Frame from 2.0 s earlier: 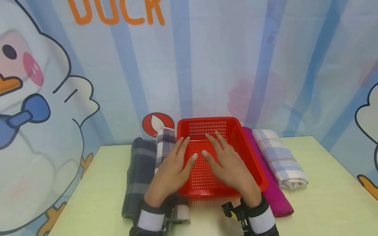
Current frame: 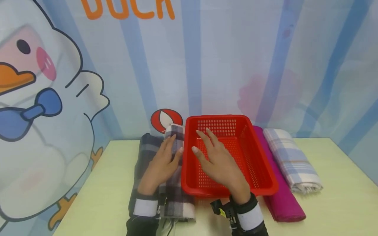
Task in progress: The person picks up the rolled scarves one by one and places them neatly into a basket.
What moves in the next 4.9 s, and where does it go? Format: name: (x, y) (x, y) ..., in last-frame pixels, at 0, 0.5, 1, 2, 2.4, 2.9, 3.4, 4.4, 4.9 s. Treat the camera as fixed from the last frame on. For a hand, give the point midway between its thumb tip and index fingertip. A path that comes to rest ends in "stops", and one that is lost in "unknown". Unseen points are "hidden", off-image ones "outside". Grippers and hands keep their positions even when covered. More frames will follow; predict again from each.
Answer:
left hand: (179, 142) (181, 145) (177, 148) (178, 154) (178, 155) stops
right hand: (194, 140) (191, 140) (187, 143) (185, 145) (183, 146) (182, 146) (185, 145) (189, 143) (189, 143)

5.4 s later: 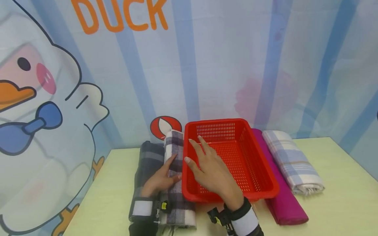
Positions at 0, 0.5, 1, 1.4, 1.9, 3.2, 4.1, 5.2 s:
white and dark gray plaid rolled scarf: (175, 172) (175, 172) (174, 170) (173, 169) (173, 168) (169, 164) (166, 160) (167, 156)
left hand: (179, 163) (178, 160) (175, 158) (174, 157) (174, 156) (168, 152) (163, 148) (165, 145)

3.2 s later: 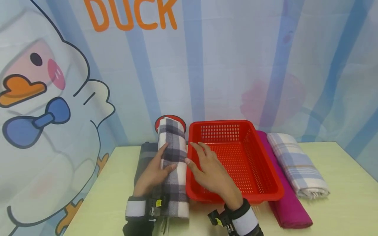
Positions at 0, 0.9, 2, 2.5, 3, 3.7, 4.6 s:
white and dark gray plaid rolled scarf: (173, 163) (171, 159) (172, 155) (173, 153) (176, 152) (182, 151) (189, 151)
left hand: (173, 151) (168, 147) (170, 144) (171, 143) (174, 143) (179, 142) (186, 143)
right hand: (188, 151) (187, 149) (191, 142) (193, 140) (194, 138) (194, 136) (198, 134)

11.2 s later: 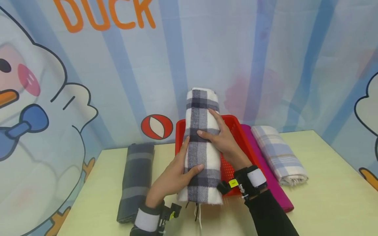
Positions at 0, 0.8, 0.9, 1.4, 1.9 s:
right hand: (202, 120) (199, 120) (199, 120) (197, 123) (196, 124)

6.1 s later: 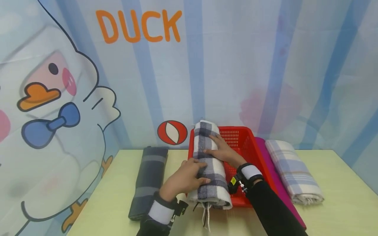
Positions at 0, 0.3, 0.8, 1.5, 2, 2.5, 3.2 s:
left hand: (207, 168) (207, 171) (207, 174) (209, 175) (210, 178) (211, 180) (221, 176)
right hand: (206, 140) (206, 141) (206, 142) (206, 147) (206, 149) (207, 148) (221, 143)

